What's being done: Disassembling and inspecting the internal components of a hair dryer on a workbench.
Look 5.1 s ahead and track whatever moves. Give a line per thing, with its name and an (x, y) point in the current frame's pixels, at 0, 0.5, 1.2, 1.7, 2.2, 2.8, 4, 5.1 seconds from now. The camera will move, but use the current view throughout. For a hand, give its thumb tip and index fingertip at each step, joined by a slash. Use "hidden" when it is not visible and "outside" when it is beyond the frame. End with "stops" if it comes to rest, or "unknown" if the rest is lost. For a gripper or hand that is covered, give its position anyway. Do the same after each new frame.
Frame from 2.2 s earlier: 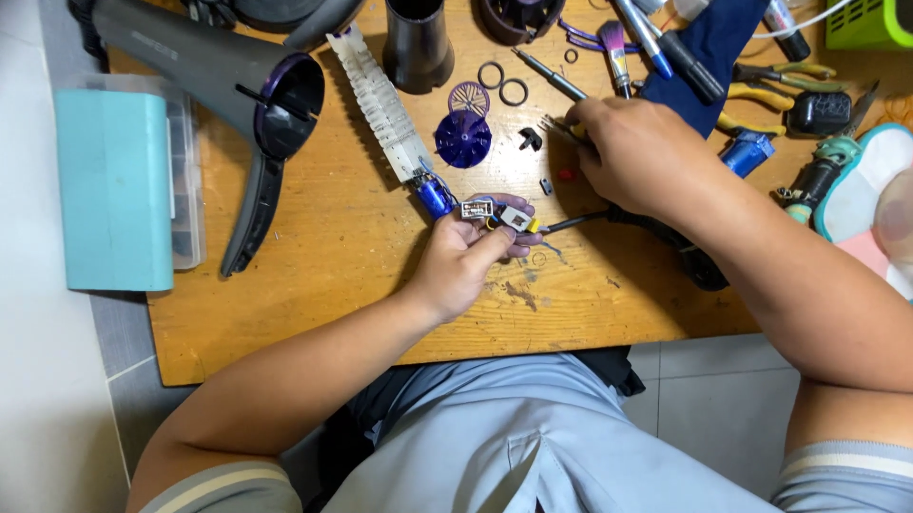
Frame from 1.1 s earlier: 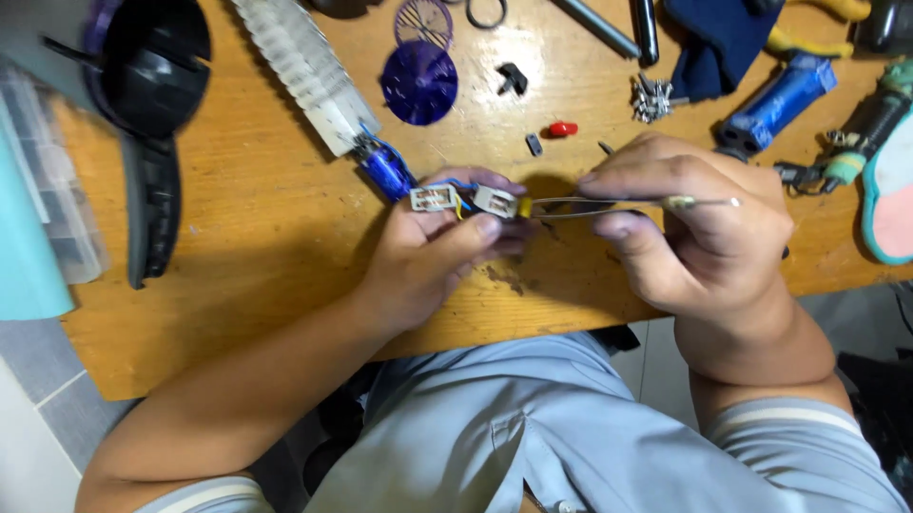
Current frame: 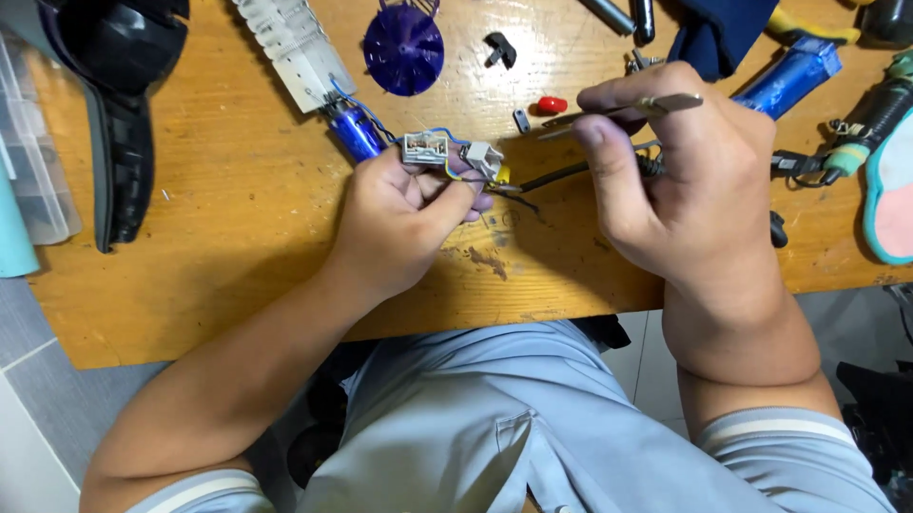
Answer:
metal tweezers: (625, 114) (603, 109) (659, 90) (680, 162) (673, 161) (656, 158) (672, 145) (679, 83)
wired white switch assembly: (451, 152) (455, 134) (457, 147) (458, 177) stops
left hand: (469, 183)/(468, 172) (487, 169)/(462, 159) (488, 174)/(478, 155) (494, 293)/(466, 307) (505, 324)/(489, 341) (506, 325)/(504, 328) (503, 324)/(510, 309) (497, 319)/(509, 309)
right hand: (592, 110)/(596, 101) (585, 110)/(590, 124) (627, 107)/(638, 95) (659, 151)/(674, 153) (654, 149)/(661, 148) (636, 148)/(645, 149) (657, 133)/(663, 133) (712, 59)/(746, 128)

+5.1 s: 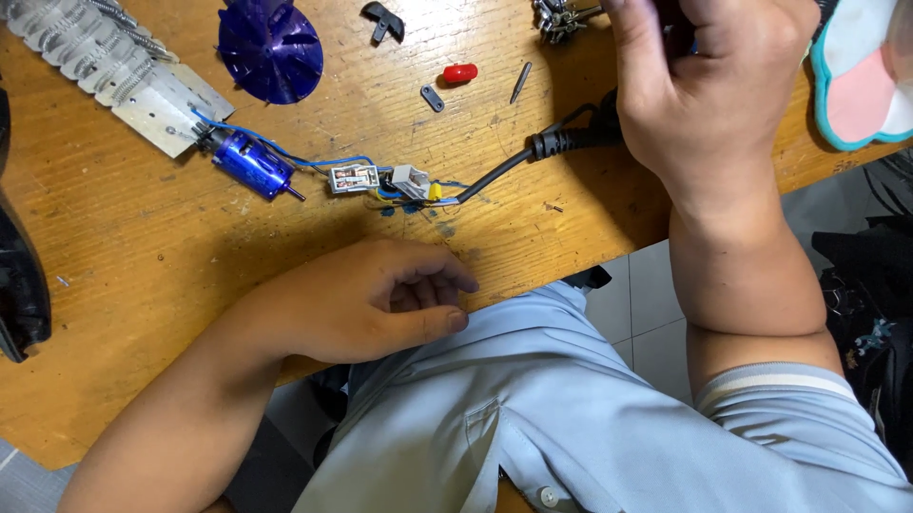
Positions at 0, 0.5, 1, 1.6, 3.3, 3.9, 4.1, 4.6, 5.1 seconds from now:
metal tweezers: (596, 10) (744, 53) (407, 201) (388, 153) (411, 170) stops
heating coil element with blue motor: (117, 68) (117, 68) (117, 68) (47, 31) outside stops
gray hair dryer front housing: (17, 278) (17, 278) (17, 278) (17, 278) outside outside outside (78, 239) (80, 236)
gray hair dryer rear housing: hidden hidden hidden hidden outside (519, 299) (418, 355) (348, 425) (354, 412)
left hand: (459, 318)/(473, 299) (446, 341)/(464, 316) (116, 102)/(25, 93) (153, 74)/(6, 17) (58, 197)/outside (177, 344)/(182, 327) (197, 355)/(209, 302) (298, 345)/(281, 271) (347, 333)/(325, 270)
right hand: outside/(677, 49) (717, 39)/(686, 39) (405, 224)/(404, 170) (412, 161)/(411, 136) outside (544, 222)/(783, 166) (498, 271)/(694, 200) (420, 331)/(434, 214) (422, 328)/(429, 197)

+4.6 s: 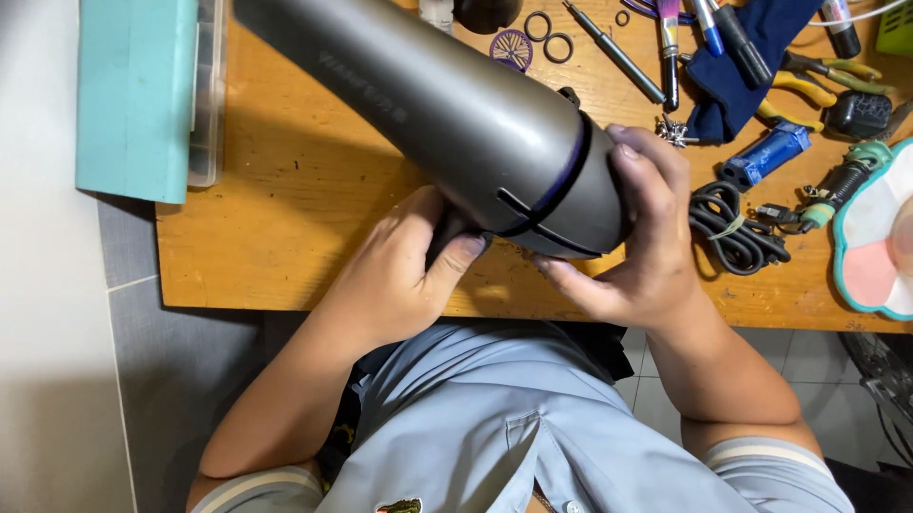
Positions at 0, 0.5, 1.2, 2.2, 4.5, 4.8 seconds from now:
gray hair dryer front housing: (435, 107) (429, 109) (433, 107) (453, 88) outside outside
gray hair dryer rear housing: (588, 200) (600, 188) (608, 189) (601, 163) outside outside
left hand: (470, 236)/(462, 200) (494, 248)/(479, 217) (496, 264)/(489, 232) (523, 251)/(507, 199) unknown
right hand: (548, 260)/(626, 154) (552, 256)/(629, 144) (563, 263)/(636, 152) (562, 241)/(639, 136) (579, 211)/(577, 185) (585, 211)/(575, 185)

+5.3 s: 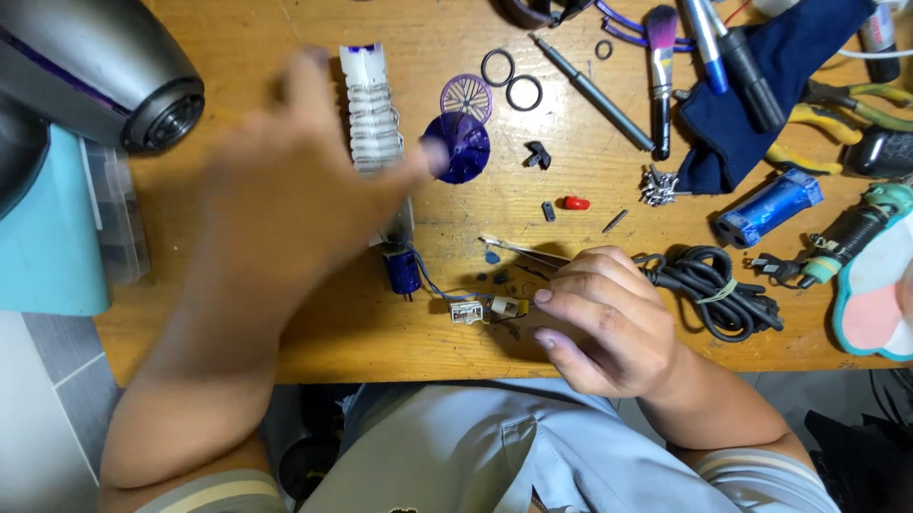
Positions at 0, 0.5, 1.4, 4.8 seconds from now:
heating coil element with blue motor: (375, 135) (283, 220) (245, 252) (320, 129)
left hand: (425, 123)/(316, 60) (363, 240)/(302, 183) (323, 254)/(295, 229) unknown
right hand: (540, 335)/(541, 302) (552, 338)/(558, 306) (486, 296)/(515, 258) (500, 306)/(508, 280)

